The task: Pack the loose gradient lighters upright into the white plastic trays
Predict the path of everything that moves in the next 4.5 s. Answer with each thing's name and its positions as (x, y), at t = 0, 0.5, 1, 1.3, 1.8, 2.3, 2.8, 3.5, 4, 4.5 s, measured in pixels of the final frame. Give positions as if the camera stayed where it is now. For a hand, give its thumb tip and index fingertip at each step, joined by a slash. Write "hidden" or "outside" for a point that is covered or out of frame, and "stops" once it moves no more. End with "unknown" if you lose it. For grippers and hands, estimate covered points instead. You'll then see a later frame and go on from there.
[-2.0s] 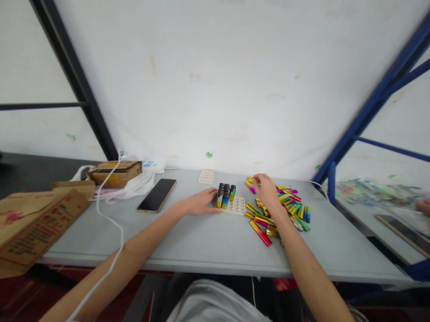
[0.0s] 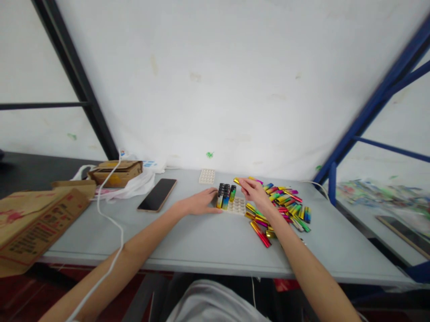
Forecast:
red and gold gradient lighter: (241, 183) (242, 185) (242, 184) (245, 180) (246, 184) (245, 182) (236, 193) (232, 199) stops
right hand: (238, 181)/(238, 187) (239, 179)/(240, 186) (237, 181)/(237, 180) (242, 176)/(240, 182) (240, 182)/(246, 193) (240, 178)/(239, 187) (230, 189)/(234, 197) (231, 191)/(232, 190) (231, 191)/(232, 191) (246, 181)/(246, 185)

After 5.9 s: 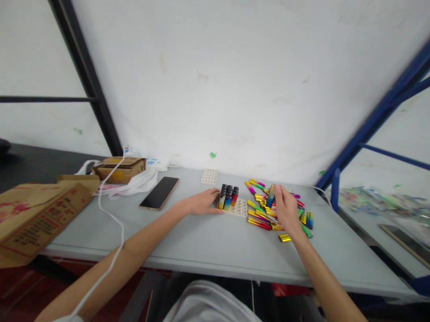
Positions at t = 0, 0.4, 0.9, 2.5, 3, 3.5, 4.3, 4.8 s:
blue and gold gradient lighter: (271, 196) (249, 175) (252, 186) hidden (254, 192) (253, 191) (238, 200) (234, 204)
right hand: (274, 186)/(270, 197) (251, 175)/(254, 180) (248, 184)/(250, 182) unknown

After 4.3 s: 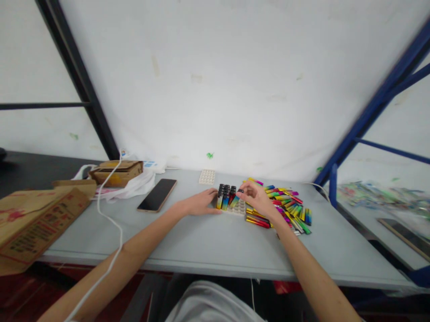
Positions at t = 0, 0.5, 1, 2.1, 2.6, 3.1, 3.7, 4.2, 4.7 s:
purple and gold gradient lighter: hidden hidden (255, 182) (252, 181) (259, 180) (249, 185) (244, 188) (247, 186) (237, 201)
right hand: (237, 193)/(240, 192) (232, 198)/(238, 197) (230, 200)/(237, 200) (250, 185)/(253, 182) (253, 181)/(255, 184) (248, 175)/(243, 182) (248, 177)/(250, 193) (250, 174)/(240, 185) (233, 196)/(237, 197)

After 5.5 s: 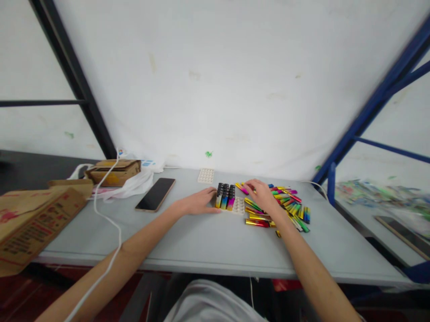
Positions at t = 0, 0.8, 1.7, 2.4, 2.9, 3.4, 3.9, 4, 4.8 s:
purple and gold gradient lighter: (243, 189) (244, 187) hidden (244, 185) (237, 191) stops
right hand: (244, 187)/(243, 190) (247, 179)/(246, 181) unknown

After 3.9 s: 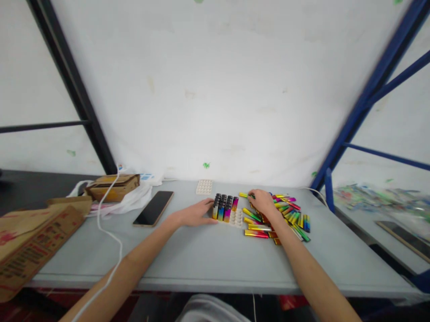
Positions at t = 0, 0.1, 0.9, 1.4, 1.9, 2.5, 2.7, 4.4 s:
green and gold gradient lighter: (246, 196) (247, 196) (251, 192) (248, 194) (248, 192) (241, 201) (235, 206) (235, 206)
right hand: (250, 197)/(249, 195) (250, 197)/(249, 195) (249, 184)/(248, 190) (241, 190)/(246, 203) (242, 188)/(243, 198) (238, 194)/(238, 196) (237, 199)/(238, 198) (247, 189)/(247, 191)

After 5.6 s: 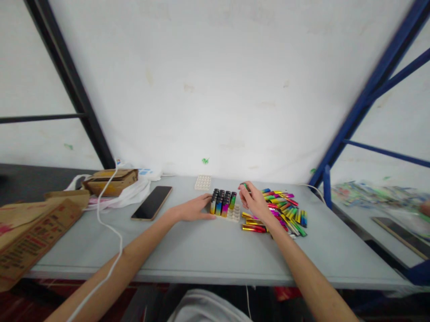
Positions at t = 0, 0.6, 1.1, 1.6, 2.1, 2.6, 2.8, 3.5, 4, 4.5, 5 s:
green and gold gradient lighter: (243, 188) (234, 201) stops
green and gold gradient lighter: hidden hidden hidden hidden hidden (261, 189) (258, 187) (247, 192) (241, 192) (251, 193) (243, 190)
right hand: (240, 187)/(238, 195) (232, 204)/(231, 201) (231, 200)/(230, 193) (269, 191)/(271, 189) (265, 194)/(264, 192) (260, 190)/(259, 190) (252, 185)/(253, 188) (239, 189)/(239, 195) (238, 189)/(238, 198) (243, 188)/(253, 199) (241, 187)/(235, 189)

